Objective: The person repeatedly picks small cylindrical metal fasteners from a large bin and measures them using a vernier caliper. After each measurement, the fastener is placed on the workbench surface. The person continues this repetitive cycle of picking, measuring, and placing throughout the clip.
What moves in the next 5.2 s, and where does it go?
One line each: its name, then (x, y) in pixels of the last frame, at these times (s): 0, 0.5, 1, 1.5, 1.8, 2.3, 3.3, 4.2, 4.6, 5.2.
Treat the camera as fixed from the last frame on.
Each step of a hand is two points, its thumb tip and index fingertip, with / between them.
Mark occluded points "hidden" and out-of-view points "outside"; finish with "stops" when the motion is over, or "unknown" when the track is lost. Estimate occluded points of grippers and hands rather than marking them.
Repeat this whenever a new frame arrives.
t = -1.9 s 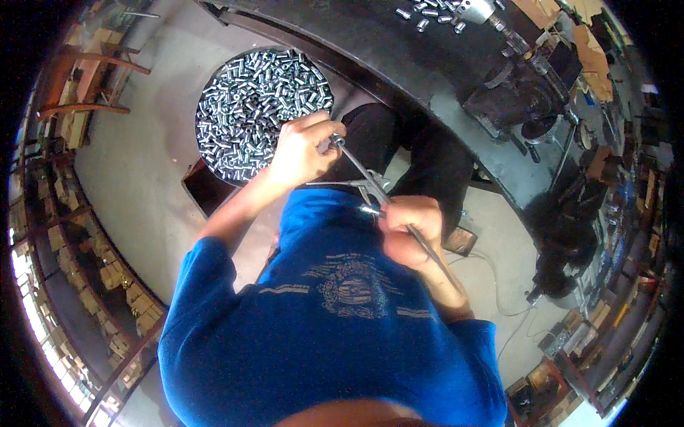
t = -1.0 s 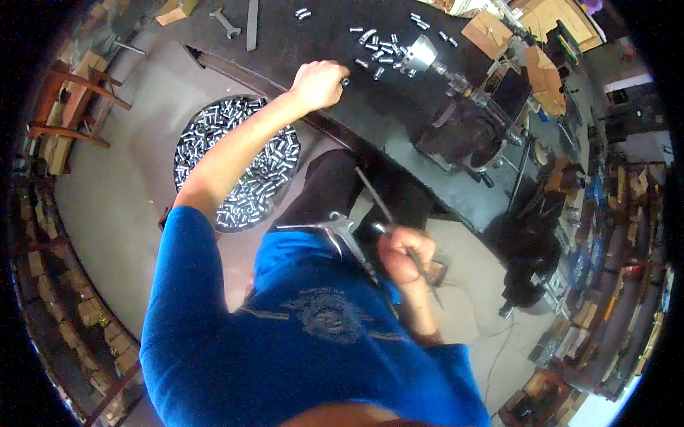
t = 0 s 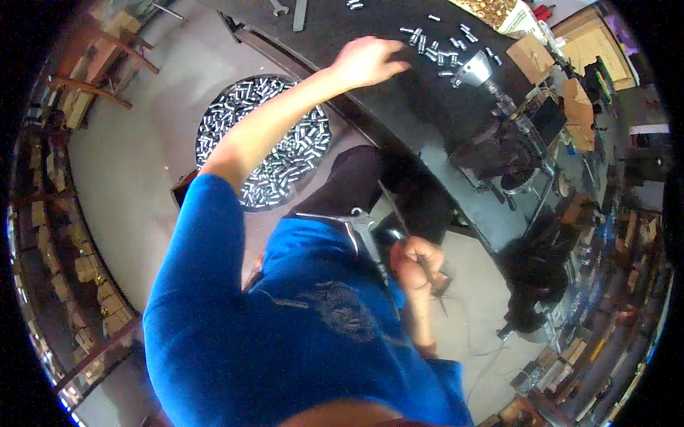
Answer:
long thin metal file: (410, 239) (398, 232) (402, 239) (388, 233) (386, 231) (377, 233) (382, 227) (390, 236) (385, 248) (381, 264)
silver air blow gun: (361, 224) (361, 224) (361, 224) (361, 224) (361, 224) (361, 224) (361, 224) (353, 240) (348, 253) (357, 266)
small metal plug gauge: (394, 235) (384, 232) (385, 233) (367, 217) (365, 214) (362, 214) (366, 213) hidden hidden hidden
small cylindrical metal fastener: hidden hidden (306, 144) (340, 195) (342, 202) (351, 210) (358, 209) hidden hidden (310, 177)
left hand: (406, 66)/(403, 51) (305, 140)/(298, 141) (308, 147)/(302, 145) (333, 180)/(342, 182) (336, 187)/(347, 201) (349, 198)/(350, 198) (358, 196)/(357, 202) (325, 210)/(320, 214) (340, 225)/(334, 230) (314, 174)/(318, 183)
right hand: (397, 246)/(412, 262) (388, 250)/(404, 257) (386, 250)/(403, 257) (377, 241)/(389, 246) (367, 240)/(386, 239) (353, 238)/(378, 238) (359, 228)/(379, 238) (377, 238)/(384, 250) (372, 254)/(380, 264) (364, 283)/(383, 286)

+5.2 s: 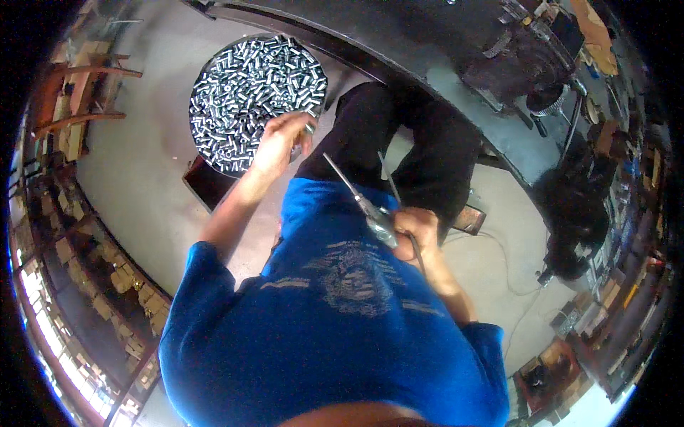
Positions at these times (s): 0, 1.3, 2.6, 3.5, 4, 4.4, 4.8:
long thin metal file: (403, 210) (400, 211) (415, 168) (410, 166) (423, 192) (405, 181) (431, 178)
silver air blow gun: (375, 217) (375, 215) hidden (360, 164) stops
small metal plug gauge: hidden hidden hidden (392, 153) (399, 191) (374, 176) (403, 174)
small cylindrical metal fastener: (308, 128) (308, 151) (371, 125) (384, 150) (342, 117) (355, 132) (333, 81)
left hand: (311, 124)/(318, 133) (311, 137)/(316, 148) (359, 104)/(377, 113) (383, 148)/(389, 147) (342, 123)/(348, 110) (350, 140)/(360, 126) (341, 86)/(336, 73)
right hand: (386, 234)/(408, 235) (391, 224)/(404, 226) (387, 175)/(397, 184) (386, 171)/(404, 186) (407, 206)/(432, 215) (386, 194)/(409, 200) (410, 196)/(431, 203)

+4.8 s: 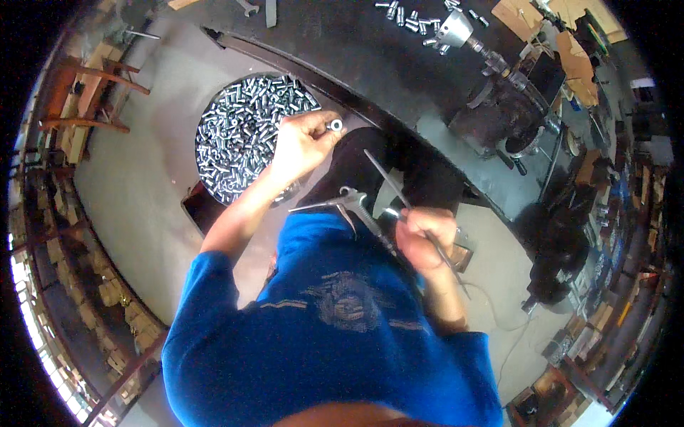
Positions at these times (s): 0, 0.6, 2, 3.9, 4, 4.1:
long thin metal file: (417, 217) (412, 230) (396, 228) (398, 229) (398, 234) (385, 241)
small metal plug gauge: (392, 213) (389, 222) (376, 225) (375, 223) (372, 228) (362, 240)
small cylindrical metal fastener: (335, 126) (419, 22) hidden hidden hidden hidden
small cylindrical metal fastener: hidden hidden (298, 115) (331, 171) stops
left hand: (341, 131)/(337, 119) (417, 28)/(415, 22) (301, 122)/(296, 120) (338, 178)/(341, 168) (333, 174)/(336, 164) (331, 175)/(334, 165)
right hand: (398, 233)/(416, 239) (397, 243)/(417, 247) (383, 233)/(397, 251) (385, 238)/(404, 246) (386, 244)/(406, 252) (377, 256)/(399, 260)

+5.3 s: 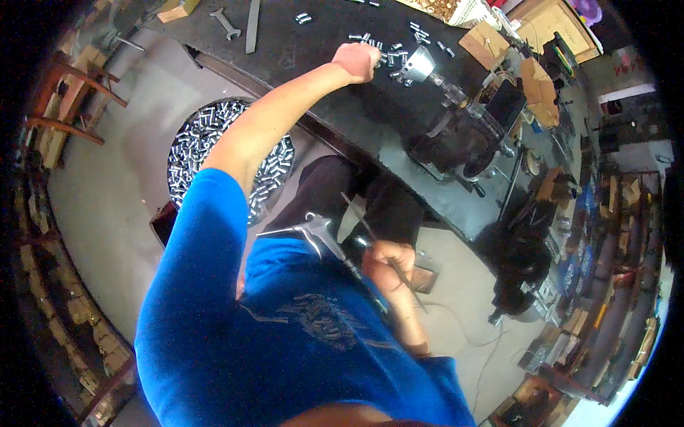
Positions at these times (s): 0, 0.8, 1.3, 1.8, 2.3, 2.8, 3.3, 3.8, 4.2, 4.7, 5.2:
long thin metal file: (384, 250) (375, 249) (367, 247) (357, 243) (350, 248) (373, 245) (351, 252) (385, 241) (377, 247) (374, 247) (367, 246)
small metal plug gauge: (363, 242) (354, 241) (344, 240) (334, 230) (332, 231) (350, 235) (326, 247) (363, 234) (355, 241) (355, 241) (346, 240)
small cylindrical metal fastener: hidden (271, 157) (291, 183) (315, 218) (323, 225) (306, 193) (305, 197) (304, 147) (371, 79) (390, 69) hidden
left hand: (368, 66)/(375, 60) (273, 163)/(269, 160) (288, 187)/(292, 180) (310, 225)/(321, 213) (325, 224)/(322, 227) (310, 198)/(313, 189) (304, 206)/(308, 193) (309, 152)/(306, 143) (372, 88)/(365, 79) (388, 75)/(388, 66) (264, 153)/(259, 152)
right hand: (367, 258)/(385, 265) (357, 255)/(376, 262) (351, 258)/(367, 260) (328, 254)/(357, 252) (326, 255)/(350, 254) (359, 246)/(373, 260) (338, 263)/(356, 268) (368, 250)/(386, 258) (359, 255)/(379, 263) (359, 258)/(376, 265) (349, 256)/(367, 261)

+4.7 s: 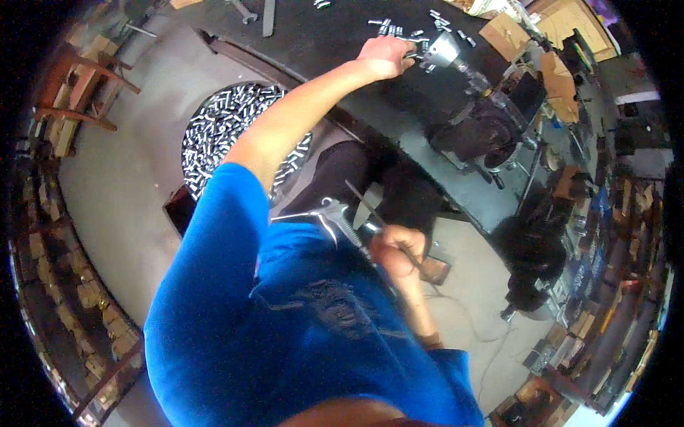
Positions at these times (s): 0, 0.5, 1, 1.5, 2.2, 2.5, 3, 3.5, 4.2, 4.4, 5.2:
long thin metal file: (392, 235) (385, 233) (375, 232) (367, 228) (365, 232) (377, 233) (370, 251) (371, 238) (401, 234) (400, 237) (386, 232)
small metal plug gauge: (373, 227) (363, 226) (355, 226) (345, 217) (346, 217) (353, 220) (347, 253) (345, 233) (382, 230) (380, 231) (369, 228)
small cylindrical metal fastener: hidden hidden (286, 141) (324, 206) (335, 209) (327, 193) (314, 179) (326, 186) (364, 63) (378, 36) hidden
left hand: (409, 62)/(409, 52) (281, 136)/(275, 136) (285, 145)/(281, 139) (315, 191)/(326, 205) (335, 215)/(342, 203) (330, 202)/(336, 191) (313, 186)/(318, 172) (318, 191)/(326, 177) (356, 65)/(365, 59) (368, 45)/(378, 39) (270, 161)/(271, 151)
right hand: (376, 245)/(393, 253) (366, 242)/(384, 249) (361, 243)/(376, 252) (343, 237)/(367, 239) (342, 243)/(368, 242) (361, 243)/(378, 247) (361, 266)/(384, 271) (360, 251)/(376, 255) (388, 247)/(403, 254) (387, 243)/(399, 255) (376, 237)/(389, 251)

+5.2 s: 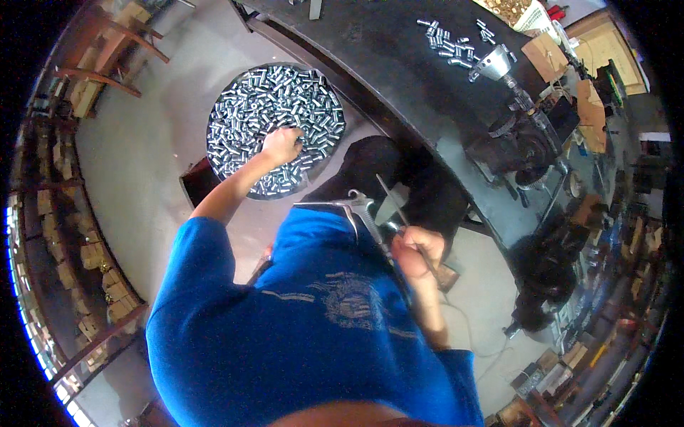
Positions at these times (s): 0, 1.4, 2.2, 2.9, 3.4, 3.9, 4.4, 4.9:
long thin metal file: (410, 233) (400, 228) (407, 222) (420, 223) (426, 226) (405, 239) (403, 212) (414, 227)
small metal plug gauge: (394, 226) (381, 212) (391, 206) (390, 204) (411, 215) (386, 240) (389, 229) (391, 218)
small cylindrical metal fastener: (299, 139) (371, 204) (381, 197) (380, 193) (371, 156) (360, 166) (371, 167) (368, 153)
left hand: (298, 145)/(301, 136) (364, 209)/(374, 199) (384, 200)/(388, 198) (385, 198)/(387, 199) (376, 165)/(380, 167) (357, 170)/(364, 158) (363, 175)/(374, 161) (367, 159)/(371, 149)
right hand: (400, 236)/(411, 252) (373, 232)/(399, 235) (387, 226)/(388, 230) (391, 216)/(399, 230) (408, 228)/(415, 242) (392, 251)/(408, 266) (384, 214)/(400, 225) (398, 243)/(413, 248)

